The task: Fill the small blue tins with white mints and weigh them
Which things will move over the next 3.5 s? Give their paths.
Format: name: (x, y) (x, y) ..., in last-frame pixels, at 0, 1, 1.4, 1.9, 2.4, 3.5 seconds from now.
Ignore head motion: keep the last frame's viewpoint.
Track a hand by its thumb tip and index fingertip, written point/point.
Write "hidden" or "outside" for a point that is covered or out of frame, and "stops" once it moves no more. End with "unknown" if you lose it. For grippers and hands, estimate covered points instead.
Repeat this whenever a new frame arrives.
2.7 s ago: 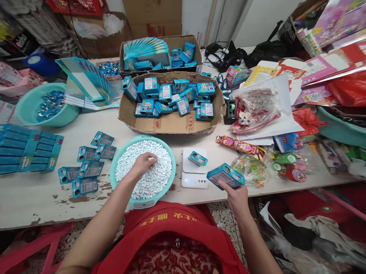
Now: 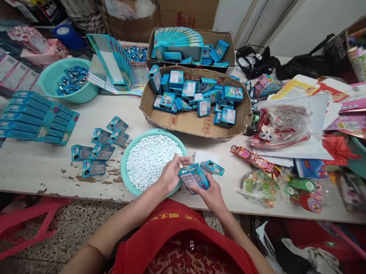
small blue tin: (193, 178) (182, 169) (176, 170) (181, 169) (102, 159) (108, 165)
small blue tin: (212, 168) (212, 168) (212, 168) (212, 168) (212, 170) (46, 187)
left hand: (177, 151)/(188, 158) (180, 161)/(182, 159) (172, 157)/(172, 153) (183, 174)/(183, 161) (107, 161)/(94, 157) (52, 188)/(39, 191)
right hand: (190, 185)/(197, 177) (178, 179)/(185, 169) (174, 181)/(182, 170) (179, 179)/(186, 169) (212, 172)/(219, 166) (91, 215)/(107, 181)

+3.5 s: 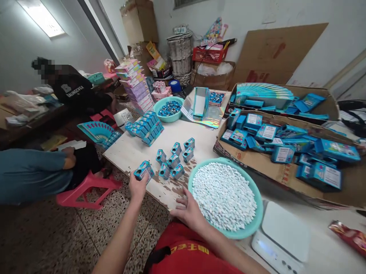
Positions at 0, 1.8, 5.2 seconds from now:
small blue tin: (144, 170) (158, 165) hidden
left hand: (149, 173)/(142, 171) (136, 165)/(122, 162) (153, 145)/(141, 138)
right hand: (172, 209)/(181, 186) (193, 138)/(203, 141) (154, 146)/(164, 133)

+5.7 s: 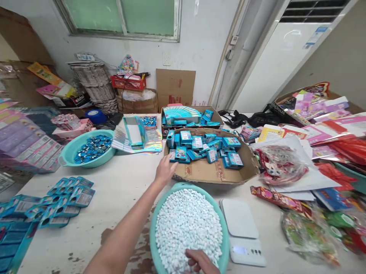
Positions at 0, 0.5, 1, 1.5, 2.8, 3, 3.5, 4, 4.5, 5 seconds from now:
small blue tin: (181, 155) (198, 161) (252, 238) (245, 261) (209, 225) (210, 224) (210, 222) (212, 223) (233, 233) (233, 229)
left hand: (175, 163)/(172, 154) (200, 167)/(194, 160) (208, 200)/(207, 197) (198, 210)/(195, 214) (200, 192)/(197, 202) (204, 194)/(199, 196) (204, 192)/(200, 195) (205, 195)/(205, 196) (195, 197)/(193, 198) (200, 204)/(196, 208)

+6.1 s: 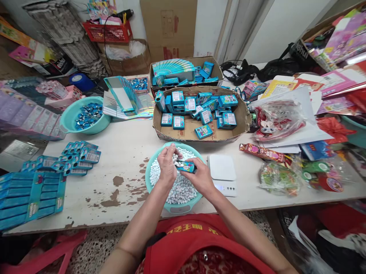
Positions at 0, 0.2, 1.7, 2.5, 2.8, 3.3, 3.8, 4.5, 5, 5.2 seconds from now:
small blue tin: (185, 167) (186, 168) (201, 167) (189, 170) (191, 169) (223, 168) (228, 164) stops
small blue tin: (204, 132) (204, 132) (204, 132) (204, 132) (204, 132) (204, 132) (207, 130) (203, 178) (210, 200) (201, 206)
left hand: (173, 145)/(175, 152) (173, 144)/(175, 150) (183, 163)/(182, 162) (176, 144)/(177, 155) (180, 143)/(179, 154) (183, 157)/(180, 158) (207, 137)/(205, 125) (202, 170)/(201, 176) (176, 159)/(174, 156) (182, 159)/(178, 159)
right hand: (182, 171)/(184, 163) (182, 170)/(185, 163) (198, 171)/(202, 162) (186, 173)/(188, 166) (188, 172)/(191, 164) (222, 169)/(226, 163) (234, 165)/(243, 157) (201, 183)/(205, 164) (205, 207)/(210, 195) (198, 216)/(201, 202)

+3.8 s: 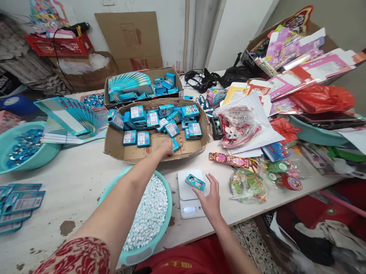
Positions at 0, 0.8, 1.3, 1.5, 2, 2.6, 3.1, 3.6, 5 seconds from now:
small blue tin: (174, 145) (153, 220) (165, 247) (153, 259) (147, 218) (134, 215) (137, 210) (135, 207) (137, 213)
left hand: (174, 154)/(172, 139) (152, 210)/(153, 216) (137, 189)/(137, 183) (145, 187)/(143, 186) (127, 192)/(129, 192) (109, 195)/(113, 198) (114, 189)/(118, 191) (113, 189)/(120, 188) (112, 194)/(116, 195)
right hand: (197, 186)/(206, 175) (151, 228)/(154, 200) (156, 262)/(167, 237) outside/(155, 251) (140, 225)/(149, 211) (130, 219)/(133, 209) (132, 214)/(135, 204) (130, 211)/(134, 200) (135, 215)/(138, 205)

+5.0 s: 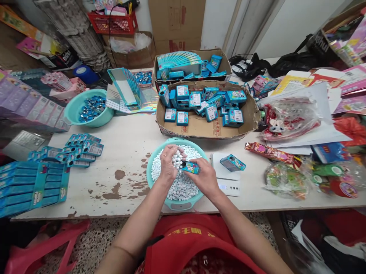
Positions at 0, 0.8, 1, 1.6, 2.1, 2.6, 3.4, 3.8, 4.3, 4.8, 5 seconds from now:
small blue tin: (233, 163) (233, 163) (233, 163) (233, 163) (233, 163) (233, 163) (227, 159) (204, 161) (204, 161) (209, 160) (230, 161)
small blue tin: (190, 167) (191, 163) (191, 163) (190, 164) (211, 177) (217, 202) (213, 198) stops
left hand: (176, 146)/(176, 149) (180, 139)/(180, 145) (183, 138)/(183, 146) (176, 138)/(182, 149) (181, 146)/(181, 152) (184, 154)/(181, 150) (184, 148)/(189, 150) (182, 148)/(187, 150) (188, 148)/(194, 152) (196, 155)/(194, 151) (189, 154)/(188, 150)
right hand: (186, 169)/(189, 163) (186, 166)/(188, 160) (186, 166)/(188, 159) (184, 166)/(188, 159) (207, 181)/(212, 172) (213, 203)/(216, 197) (223, 161)/(228, 154) (202, 163)/(205, 157) (203, 162)/(205, 156) (208, 163)/(212, 156) (227, 162)/(232, 158)

